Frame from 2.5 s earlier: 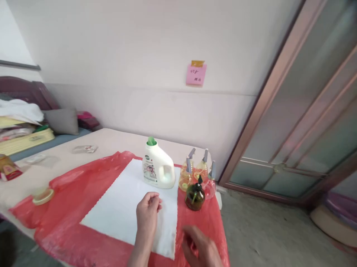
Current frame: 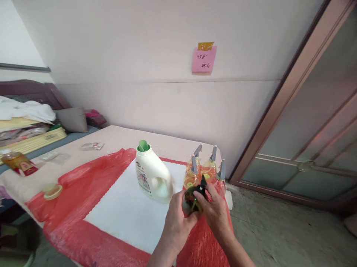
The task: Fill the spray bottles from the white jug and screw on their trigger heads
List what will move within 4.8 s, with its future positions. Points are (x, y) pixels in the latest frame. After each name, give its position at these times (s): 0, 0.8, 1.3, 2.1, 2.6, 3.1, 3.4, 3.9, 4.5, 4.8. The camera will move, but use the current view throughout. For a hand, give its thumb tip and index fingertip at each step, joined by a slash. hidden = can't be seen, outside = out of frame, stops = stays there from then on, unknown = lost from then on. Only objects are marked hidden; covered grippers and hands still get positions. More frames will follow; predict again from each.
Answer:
dark green bottle: (193, 200) (174, 217) (160, 213) (159, 214) (157, 218) (157, 217) (163, 214) (162, 151) (147, 135) (141, 132)
black pump head: (203, 183) (146, 191) (131, 189) (129, 190) (130, 189) (127, 189) (103, 201) (100, 201) (100, 200) (97, 201)
left hand: (195, 210)/(191, 194) (159, 189)/(165, 192) (142, 183)/(147, 194) (138, 184)/(145, 195) (138, 183)/(143, 195) (136, 183)/(140, 194) (103, 191)/(109, 196) (104, 190)/(109, 196) (103, 189)/(108, 195) (100, 190)/(105, 195)
right hand: (194, 192)/(196, 192) (182, 200)/(170, 206) (180, 203)/(166, 199) (169, 216)/(167, 203) (172, 205)/(157, 210) (171, 216)/(166, 203) (179, 223)/(173, 201) (169, 152)/(171, 141) (144, 135)/(151, 116) (136, 128)/(143, 111)

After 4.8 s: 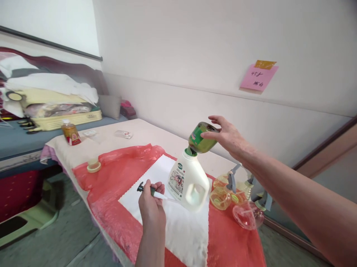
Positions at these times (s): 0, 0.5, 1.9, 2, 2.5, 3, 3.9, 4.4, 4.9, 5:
dark green bottle: (204, 138) (203, 138) (211, 226) (213, 225) (213, 229) (210, 224) (210, 227) (210, 236) stops
black pump head: (147, 190) (147, 190) (180, 194) (191, 194) (199, 197) (194, 196) (194, 195) (197, 196) (194, 196) (194, 196)
left hand: (149, 180)/(153, 186) (150, 180)/(153, 187) (173, 184)/(176, 194) (183, 187)/(186, 197) (193, 192)/(196, 202) (187, 189)/(191, 199) (190, 190)/(194, 201) (195, 192)/(201, 206) stops
right hand: (202, 133)/(208, 118) (202, 133)/(208, 120) (228, 239)/(217, 212) (225, 241)/(218, 213) (233, 227)/(205, 224) (229, 232)/(211, 215) (229, 225)/(206, 215) (216, 222)/(196, 232) (219, 225)/(199, 238) (217, 224)/(199, 239)

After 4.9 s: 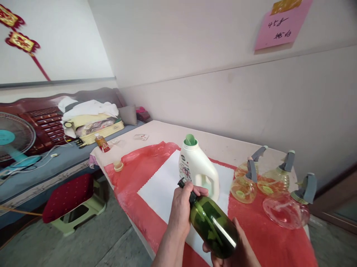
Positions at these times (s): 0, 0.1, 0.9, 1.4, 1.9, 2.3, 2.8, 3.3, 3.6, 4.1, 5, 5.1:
dark green bottle: (214, 225) (213, 225) (166, 167) (163, 152) stops
black pump head: (183, 184) (183, 184) (152, 156) (160, 142) stops
clear pink spray bottle: (286, 211) (286, 211) (286, 211) (286, 211) (286, 211) (288, 205) (250, 230) (221, 222) (216, 214) (214, 215) (212, 219) (212, 219)
grey trigger head: (307, 189) (307, 189) (307, 189) (307, 189) (307, 189) (309, 186) (250, 204) (191, 180) (183, 180) (180, 178) (181, 178) (178, 177)
left hand: (192, 182)/(199, 195) (192, 181)/(199, 194) (167, 162)/(158, 160) (170, 152)/(158, 146) (183, 171)/(165, 163) (236, 204)/(215, 188) (285, 239)/(271, 215) (211, 184)/(213, 182) (198, 178)/(201, 186) (196, 175)/(197, 184) (198, 179)/(199, 186) (194, 177)/(197, 184)
right hand: (228, 216)/(205, 228) (226, 216)/(205, 230) (238, 209)/(217, 209) (246, 211)/(230, 211) (307, 218)/(291, 217) (287, 200)/(291, 185) (300, 244)/(267, 218) (243, 209)/(221, 207) (227, 236)/(236, 208) (240, 241)/(232, 204) (238, 212)/(212, 210) (242, 225)/(223, 207)

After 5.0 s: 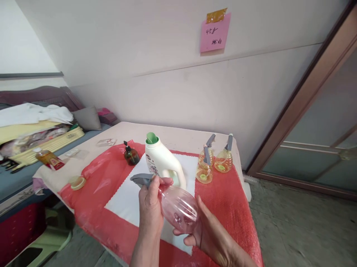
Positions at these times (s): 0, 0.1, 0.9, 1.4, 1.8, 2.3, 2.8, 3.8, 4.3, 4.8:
clear pink spray bottle: (180, 208) (179, 208) (183, 153) (165, 132) (153, 121) (164, 129) (192, 191) (183, 199) (176, 203) (173, 200)
grey trigger head: (142, 179) (139, 180) (90, 198) (88, 198) (82, 199) (84, 199) (98, 193) (146, 181) (138, 182) (135, 181)
left hand: (157, 176)/(160, 182) (153, 175)/(158, 181) (100, 183)/(111, 184) (99, 182)/(110, 183) (95, 183)/(105, 185) (97, 182)/(107, 184) (109, 179)/(118, 182) (156, 176)/(164, 178) (151, 177)/(155, 183) (147, 174)/(152, 181)
right hand: (194, 195)/(176, 201) (195, 207)/(183, 195) (187, 157)/(194, 144) (159, 137)/(161, 116) (141, 117)/(148, 98) (153, 132)/(164, 110) (202, 190)/(197, 179) (197, 207)/(197, 190) (187, 212)/(190, 189) (197, 194)/(180, 200)

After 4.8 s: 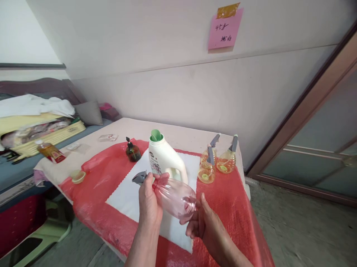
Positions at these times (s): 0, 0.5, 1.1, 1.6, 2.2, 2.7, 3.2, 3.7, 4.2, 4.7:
clear pink spray bottle: (176, 198) (176, 198) (182, 198) (129, 172) (118, 165) stops
grey trigger head: (139, 178) (140, 177) (153, 176) (106, 162) (109, 150) stops
clear yellow spray bottle: (206, 172) (206, 172) (206, 172) (206, 172) (206, 172) (207, 172) (205, 191) (184, 211) (181, 207) (194, 200)
grey trigger head: (211, 155) (211, 155) (211, 155) (211, 155) (211, 155) (210, 155) (191, 175) (158, 178) (144, 181) (103, 190)
left hand: (151, 172)/(156, 178) (153, 172)/(157, 178) (166, 175)/(169, 174) (129, 161)/(117, 162) (123, 161)/(108, 159) (220, 174)/(210, 162) (221, 181)/(201, 166) (173, 183)/(176, 183) (158, 179)/(163, 181) (110, 182)/(124, 178)
right hand: (202, 193)/(183, 198) (190, 211)/(191, 188) (195, 197)/(187, 194) (193, 193)/(186, 195) (205, 189)/(198, 192) (237, 186)/(225, 188) (237, 184)/(221, 182) (195, 192)/(180, 199) (184, 225)/(196, 199) (207, 194)/(195, 191)

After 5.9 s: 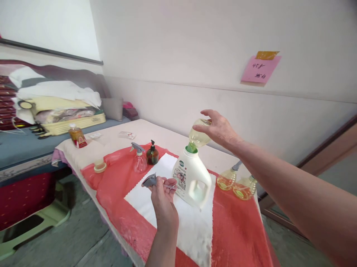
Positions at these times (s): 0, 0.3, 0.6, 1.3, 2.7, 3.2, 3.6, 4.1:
clear yellow spray bottle: (200, 133) (201, 134) (216, 157) (222, 218) (214, 219) (214, 220) (219, 220) (210, 218)
grey trigger head: (150, 181) (150, 181) (153, 181) (166, 182) (188, 185) (187, 186) (193, 186) (186, 187)
left hand: (158, 176)/(162, 180) (159, 176)/(163, 180) (161, 176)/(165, 180) (172, 179)/(176, 181) (196, 187)/(198, 192) (195, 185)/(197, 192) (200, 187)/(202, 193) (196, 187)/(195, 193)
right hand: (194, 126)/(200, 114) (195, 128)/(200, 117) (226, 151)/(227, 146) (236, 210)/(226, 208) (224, 231)/(217, 211) (222, 235)/(220, 210) (221, 240)/(226, 209) (226, 226)/(213, 210)

